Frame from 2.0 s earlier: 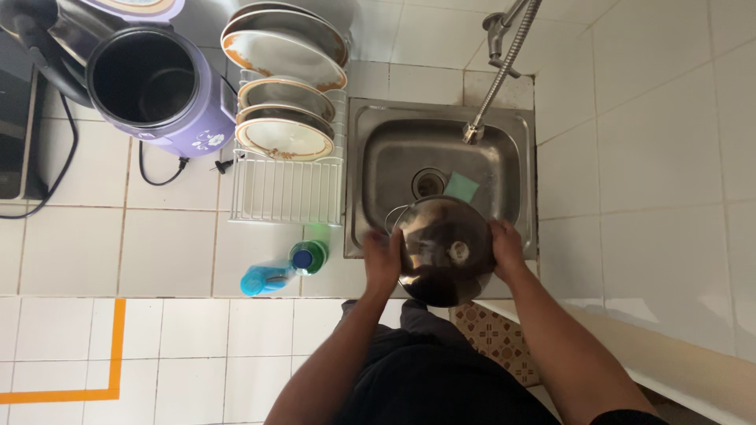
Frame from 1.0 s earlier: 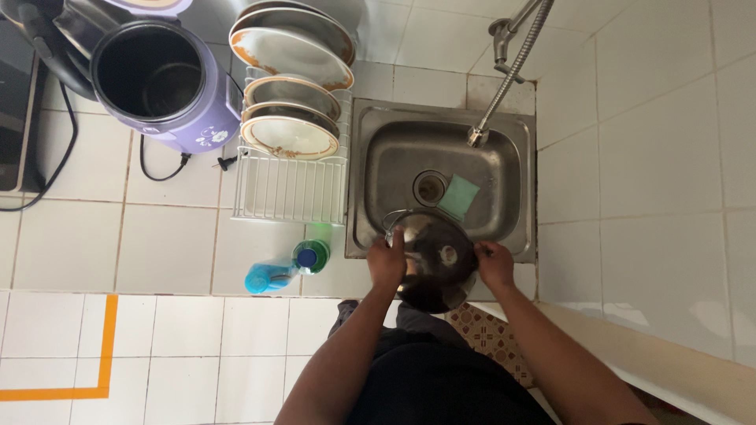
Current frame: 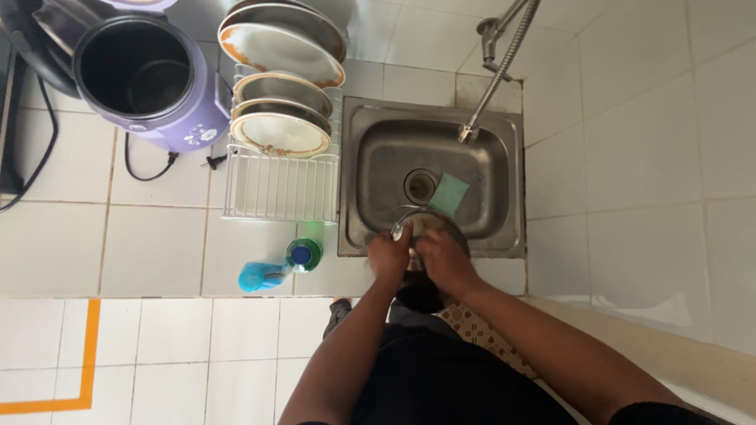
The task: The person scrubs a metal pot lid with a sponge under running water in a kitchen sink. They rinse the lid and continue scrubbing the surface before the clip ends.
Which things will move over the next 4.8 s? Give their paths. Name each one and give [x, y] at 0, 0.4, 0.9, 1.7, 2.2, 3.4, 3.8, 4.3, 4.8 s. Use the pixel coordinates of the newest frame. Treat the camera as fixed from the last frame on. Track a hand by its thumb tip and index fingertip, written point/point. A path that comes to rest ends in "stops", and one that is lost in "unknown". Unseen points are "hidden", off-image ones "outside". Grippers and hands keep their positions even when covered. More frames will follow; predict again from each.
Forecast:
right hand: [426, 243]/[423, 245] [427, 253]/[424, 253] [425, 257]/[422, 255] [426, 250]/[421, 251] [431, 247]/[430, 248] [434, 241]/[432, 241] [428, 252]/[418, 243] [424, 266]/[418, 248] [422, 271]/[411, 252]

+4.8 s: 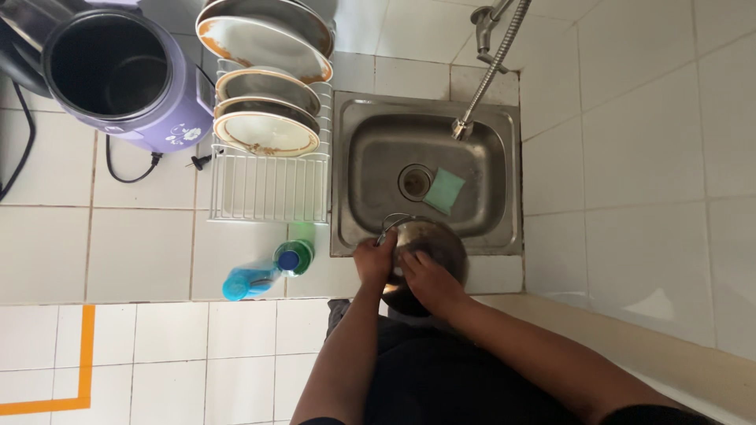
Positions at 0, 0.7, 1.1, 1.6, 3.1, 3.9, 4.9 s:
right hand: [416, 273]/[404, 254] [420, 270]/[405, 249] [416, 271]/[403, 254] [406, 281]/[393, 267] [425, 256]/[412, 237] [413, 267]/[403, 250] [409, 274]/[399, 257]

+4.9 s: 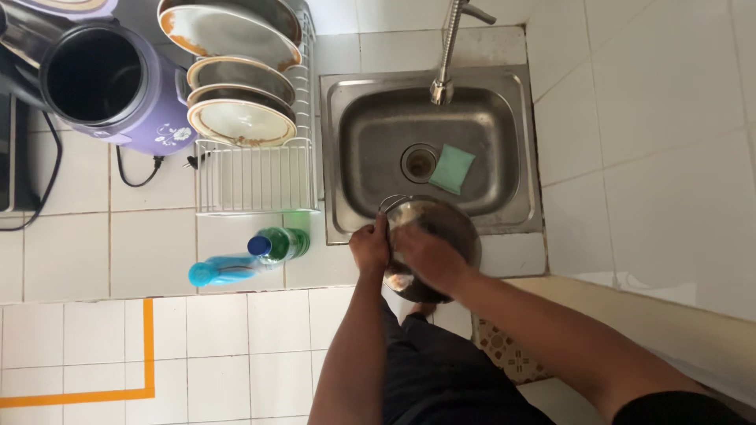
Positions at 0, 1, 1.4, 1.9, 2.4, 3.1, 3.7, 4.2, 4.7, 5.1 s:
steel wool scrubber: hidden hidden hidden hidden [450, 284] [464, 263] [454, 281] [461, 238] [448, 275] hidden
right hand: [408, 258]/[397, 241] [450, 239]/[445, 225] [464, 261]/[458, 239] [462, 277]/[462, 267] [451, 282]/[457, 280] [457, 264]/[468, 273] [454, 268]/[461, 272] [462, 252]/[465, 245] [458, 262]/[458, 259] [464, 248]/[463, 245]

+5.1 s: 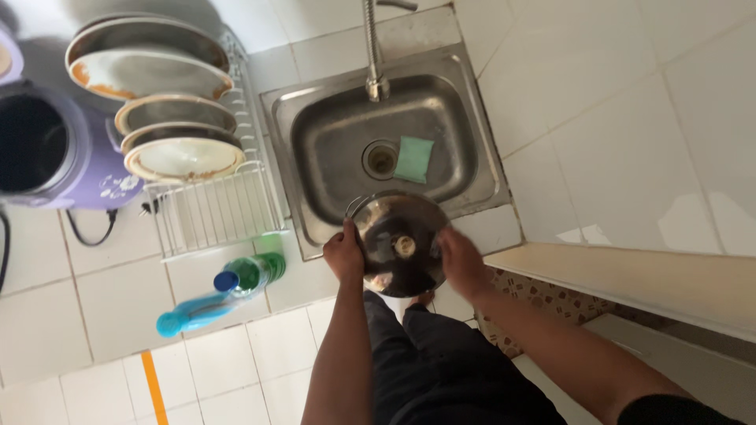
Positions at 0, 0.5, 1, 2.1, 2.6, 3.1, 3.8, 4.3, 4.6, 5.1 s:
round steel wok with loop handles: [402, 243] [405, 247] [402, 247] [401, 223] [413, 225] [405, 228] [388, 217] [384, 203] [391, 214] [386, 218]
steel wool scrubber: hidden hidden hidden [466, 188] [441, 149] [416, 157] [358, 224] [458, 180] [466, 172] [463, 176]
left hand: [347, 220]/[354, 241] [348, 222]/[354, 240] [347, 222]/[355, 242] [331, 215]/[353, 227] [327, 212]/[342, 215] [342, 187]/[352, 217] [321, 192]/[345, 224] [317, 206]/[329, 232] [363, 232]/[331, 222] [345, 223]/[326, 210]
right hand: [440, 233]/[439, 230] [417, 218]/[414, 215] [406, 207]/[400, 205] [458, 182]/[461, 187] [431, 147]/[438, 144] [397, 157]/[412, 144] [379, 215]/[370, 199] [464, 176]/[459, 173] [465, 167]/[469, 164] [464, 166]/[468, 163]

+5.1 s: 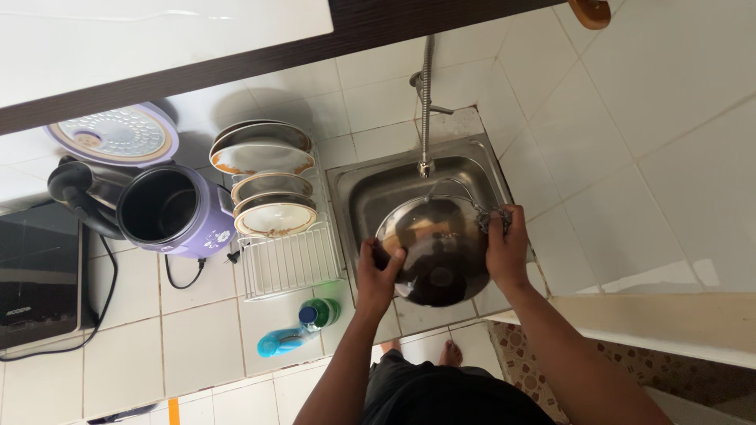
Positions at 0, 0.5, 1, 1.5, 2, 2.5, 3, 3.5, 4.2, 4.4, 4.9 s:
steel wool scrubber: [494, 221] [491, 214] [493, 206] [477, 203] [460, 211] [450, 242] hidden hidden hidden hidden [416, 265]
left hand: [403, 251]/[385, 242] [406, 253]/[392, 258] [401, 234]/[406, 238] [429, 236]/[423, 253] [410, 241]/[420, 247] [407, 248]/[416, 249] [399, 253]/[410, 250] [397, 252]/[408, 253] stops
right hand: [495, 213]/[497, 212] [492, 208]/[492, 210] [491, 200]/[492, 201] [468, 199]/[473, 196] [456, 215]/[458, 197] [431, 242]/[436, 240] [433, 249]/[429, 246] [433, 254]/[426, 254] [425, 249]/[427, 246] [425, 258]/[421, 256] [423, 258]/[419, 255]

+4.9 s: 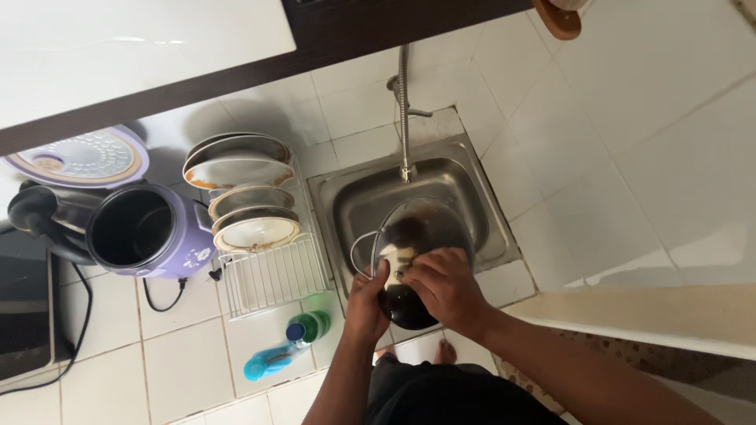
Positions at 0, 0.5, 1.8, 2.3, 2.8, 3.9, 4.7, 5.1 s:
round steel wok with loop handles: [422, 263] [425, 273] [413, 245] [408, 246] [400, 236] [405, 247] stops
steel wool scrubber: [405, 272] hidden [440, 259] [442, 272] [443, 271] [423, 278] [429, 258] [407, 284]
right hand: [411, 263]/[406, 261] [413, 264]/[412, 262] [415, 257]/[420, 251] [411, 270]/[426, 265] [410, 266]/[425, 268] [402, 266]/[420, 268] [403, 265]/[418, 264] [396, 272]/[406, 275]

